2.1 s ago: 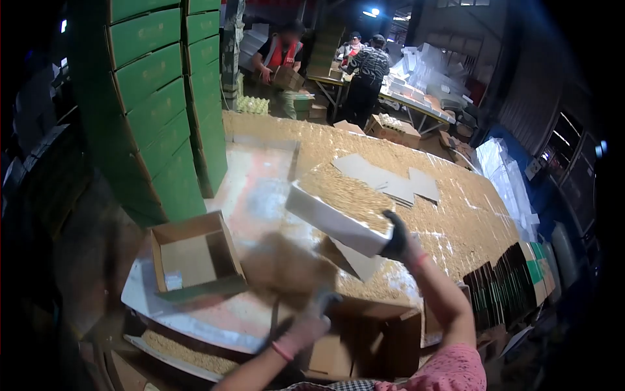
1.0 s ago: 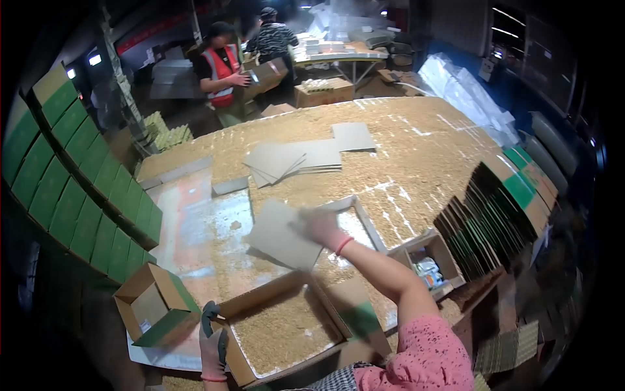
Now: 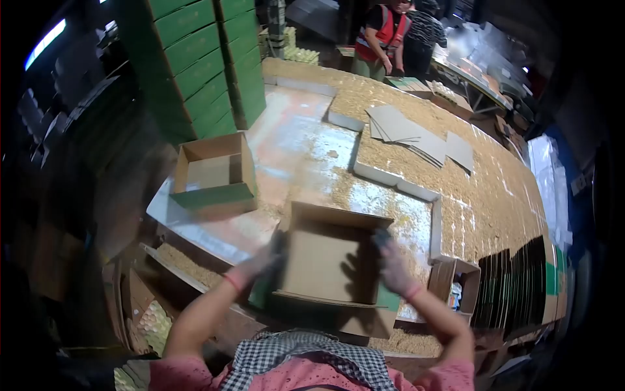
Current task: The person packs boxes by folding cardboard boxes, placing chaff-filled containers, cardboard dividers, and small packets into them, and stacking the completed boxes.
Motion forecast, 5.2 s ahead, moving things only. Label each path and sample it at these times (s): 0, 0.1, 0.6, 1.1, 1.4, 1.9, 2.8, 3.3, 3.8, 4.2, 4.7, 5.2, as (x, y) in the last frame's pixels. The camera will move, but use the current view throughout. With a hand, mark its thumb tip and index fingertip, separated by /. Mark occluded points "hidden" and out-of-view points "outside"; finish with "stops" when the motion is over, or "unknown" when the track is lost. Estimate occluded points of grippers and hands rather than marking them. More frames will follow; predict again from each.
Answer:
green and brown cardboard box: (327, 269) (323, 267) (323, 143) (206, 158) stops
grey cardboard divider: (327, 266) (308, 259) (318, 161) (196, 158) (203, 154) stops
green and brown cardboard box: (376, 315) (376, 315) (376, 315) (376, 315) (328, 281) (338, 288) (370, 187) (359, 254) (359, 307) (351, 305) (372, 283) (417, 312)
small brown box of packets: (454, 291) (454, 291) (454, 291) (454, 291) (454, 291) (454, 291) (454, 291) (454, 291) (466, 282) (348, 182) (310, 190) (310, 190)
left hand: (288, 256)/(277, 229) (303, 262)/(283, 230) (195, 204)/(199, 191) (186, 208)/(179, 204) (265, 226)/(258, 212) (276, 229)/(275, 221) (253, 318)/(249, 299) (318, 294)/(291, 258) (331, 322)/(343, 312) (333, 331)/(348, 318) (351, 286)/(345, 261) (362, 244)/(362, 213)
right hand: (372, 266)/(369, 244) (365, 262)/(373, 241) (368, 158)/(352, 156) (254, 160)/(254, 159) (392, 249)/(408, 240) (409, 294)/(406, 291) (379, 229)/(384, 226) (430, 287)/(431, 279) (456, 301)/(470, 278) (365, 212)/(357, 191) (420, 278)/(432, 249) (438, 332)/(430, 316)

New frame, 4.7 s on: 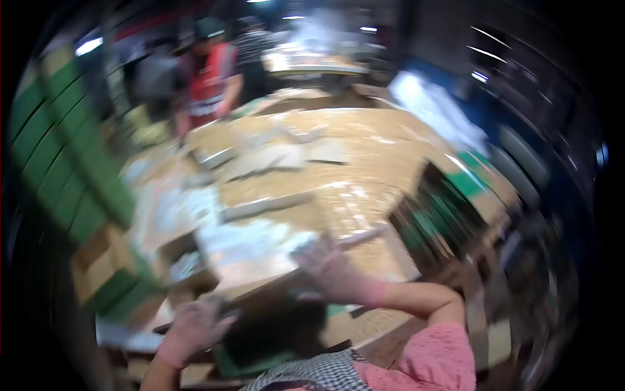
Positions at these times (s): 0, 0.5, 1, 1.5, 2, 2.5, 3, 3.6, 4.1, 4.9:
green and brown cardboard box: (264, 308) (310, 315) (345, 317) (323, 323) (272, 309) (258, 311) (254, 307) (267, 331) (259, 294) (238, 260)
white foam tray of chaff: (350, 208) (350, 208) (350, 208) (350, 208) (350, 208) (350, 208) (347, 209) (290, 265) (256, 313) (266, 329)
left hand: (236, 322)/(222, 304) (220, 285)/(209, 260) (295, 326)/(318, 305) (318, 346)/(333, 327) (224, 309)/(212, 279) (199, 310)/(198, 286) (203, 294)/(203, 288) (224, 274)/(223, 248) (203, 300)/(201, 279) (204, 283)/(203, 273)
right hand: (295, 283)/(285, 256) (340, 321)/(330, 308) (301, 302)/(299, 294) (303, 262)/(309, 228) (330, 312)/(320, 299) (326, 237)/(331, 227) (355, 224)/(366, 226) (329, 249)/(326, 221) (290, 293)/(291, 286) (281, 202)/(275, 195)

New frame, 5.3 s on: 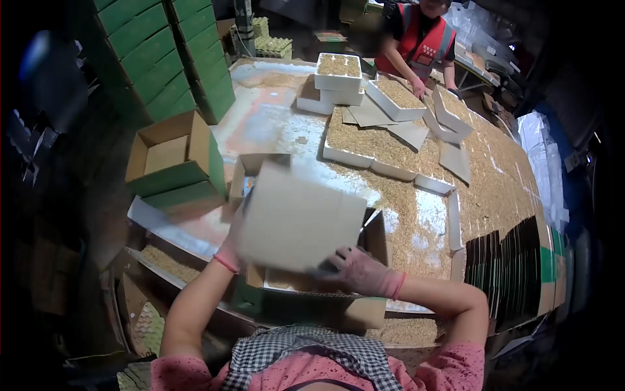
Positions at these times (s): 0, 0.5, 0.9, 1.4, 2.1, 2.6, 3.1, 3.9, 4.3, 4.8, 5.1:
green and brown cardboard box: (312, 279) (312, 279) (311, 247) (305, 267) (292, 135) (152, 137) (168, 139) stops
grey cardboard divider: (301, 223) (307, 265) (307, 265) (307, 265) (284, 165) (142, 141) (151, 137) stops
small plastic packet: hidden (261, 183) (269, 175) (300, 268) (279, 160) (150, 151) hidden hidden hidden hidden hidden
green and brown cardboard box: (356, 313) (356, 313) (356, 313) (356, 313) (356, 313) (356, 313) (320, 268) (385, 281) (383, 277) (340, 286) (329, 273)
left hand: (262, 211)/(265, 189) (260, 171)/(258, 156) (285, 188)/(281, 180) (260, 261)/(246, 227) (175, 204)/(166, 187) (146, 188)/(140, 179) (259, 246)/(241, 232) (325, 280)/(324, 243) (362, 287)/(373, 256) (381, 340)/(406, 305) (331, 277)/(340, 228)
right hand: (344, 274)/(319, 264) (313, 292)/(297, 271) (374, 261)/(368, 236) (348, 278)/(344, 256) (358, 154)/(347, 147) (195, 141)/(196, 128) (381, 255)/(401, 251) (403, 287)/(418, 271) (382, 310)/(383, 300) (394, 270)/(406, 244) (389, 310)/(389, 295)

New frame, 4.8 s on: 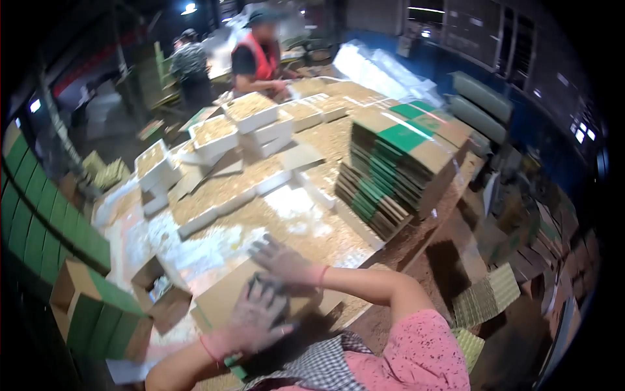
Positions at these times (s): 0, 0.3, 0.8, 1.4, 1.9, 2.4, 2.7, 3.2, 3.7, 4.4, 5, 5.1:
green and brown cardboard box: (249, 313) (236, 311) (231, 311) (205, 288) (221, 298) (240, 330) (223, 312) (220, 306) (222, 303) (222, 278) stops
white foam tray of chaff: (250, 110) (250, 110) (250, 110) (251, 110) (246, 158) (213, 287) (225, 309) (222, 313) (234, 308) stops
grey cardboard divider: (301, 156) (301, 156) (301, 156) (301, 156) (301, 156) (301, 156) (301, 156) (301, 156) (301, 156) (301, 156) (271, 184) (227, 225)
left hand: (285, 327)/(278, 288) (213, 312)/(187, 278) (181, 322)/(173, 298) (165, 300)/(160, 295) (170, 303)/(170, 290) (181, 297)/(172, 276) (181, 321)/(174, 300) (180, 324)/(170, 303) (183, 312)/(171, 299) (238, 306)/(236, 285) (216, 262)/(196, 233) (209, 246)/(207, 221)
right hand: (259, 272)/(252, 247) (294, 299)/(287, 289) (211, 328)/(203, 321) (249, 115)/(249, 120) (289, 151)/(286, 157) (256, 268)/(251, 241) (262, 288)/(264, 287) (238, 286)/(236, 274) (209, 325)/(204, 301) (264, 225)/(259, 225) (277, 198)/(273, 195) (264, 226)/(248, 219)

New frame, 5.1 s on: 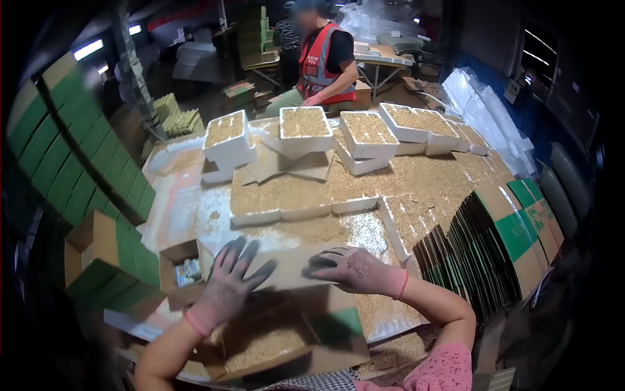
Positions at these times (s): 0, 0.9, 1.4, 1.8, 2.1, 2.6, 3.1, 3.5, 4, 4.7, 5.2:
green and brown cardboard box: (262, 337) (243, 334) (205, 261) (101, 209) (82, 241) stops
grey cardboard divider: (288, 269) (236, 339) (195, 285) (89, 208) (68, 247) (71, 241) stops
green and brown cardboard box: (334, 332) (334, 332) (334, 332) (334, 332) (334, 332) (291, 331) (277, 325) (261, 337) (271, 338) (246, 338) (229, 340)
left hand: (257, 288)/(264, 261) (214, 350)/(197, 329) (156, 319)/(149, 301) (87, 291)/(77, 280) (92, 292)/(79, 282) (222, 317)/(200, 308) (220, 349)/(209, 317) (206, 324)/(196, 299) outside/(323, 365) (195, 330)/(191, 306) (184, 347)/(175, 330)
right hand: (330, 286)/(316, 269) (278, 324)/(262, 311) (251, 264)/(243, 258) (119, 203)/(123, 191) (101, 228)/(100, 239) (337, 298)/(352, 283) (326, 301)/(333, 272) (305, 370)/(314, 363) (293, 307)/(290, 280) (200, 381)/(199, 367) (277, 205)/(264, 212)

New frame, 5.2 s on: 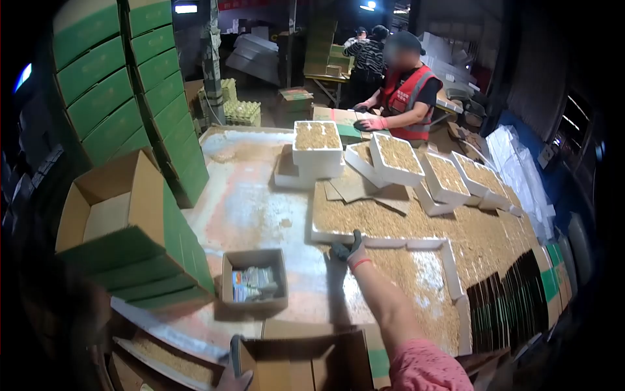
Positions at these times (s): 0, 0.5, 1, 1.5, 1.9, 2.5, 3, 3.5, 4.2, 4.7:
green and brown cardboard box: (303, 364) (300, 355) (320, 356) (350, 373) (326, 352) (321, 328) (326, 351) stops
white foam tray of chaff: (339, 217) (339, 213) (386, 281) (348, 361) (312, 353) (318, 349) (318, 349) (318, 349) (318, 349) hidden
grey cardboard divider: hidden hidden hidden hidden hidden (349, 189) (394, 223) (405, 243) (466, 254) (330, 367)
grey cardboard divider: hidden hidden hidden hidden hidden (333, 192) (389, 248) (411, 305) stops
small plastic packet: hidden hidden hidden hidden hidden hidden hidden (263, 276) (256, 270) (312, 326)
left hand: (251, 372)/(237, 350) (254, 365)/(242, 344) (254, 341)/(257, 317) (300, 356)/(298, 325) (267, 359)/(267, 325) (280, 328)/(276, 315) (229, 296)/(218, 277) (270, 279)/(250, 267) (254, 278)/(251, 251) (298, 347)/(326, 329)
right hand: (357, 229)/(342, 232) (344, 217)/(339, 221) (440, 278)/(427, 275) (378, 341)/(377, 352) (349, 335)/(348, 328) (360, 196)/(352, 187) (422, 258)/(413, 237) (392, 268)/(395, 244) (468, 286)/(466, 277) outside/(314, 386)

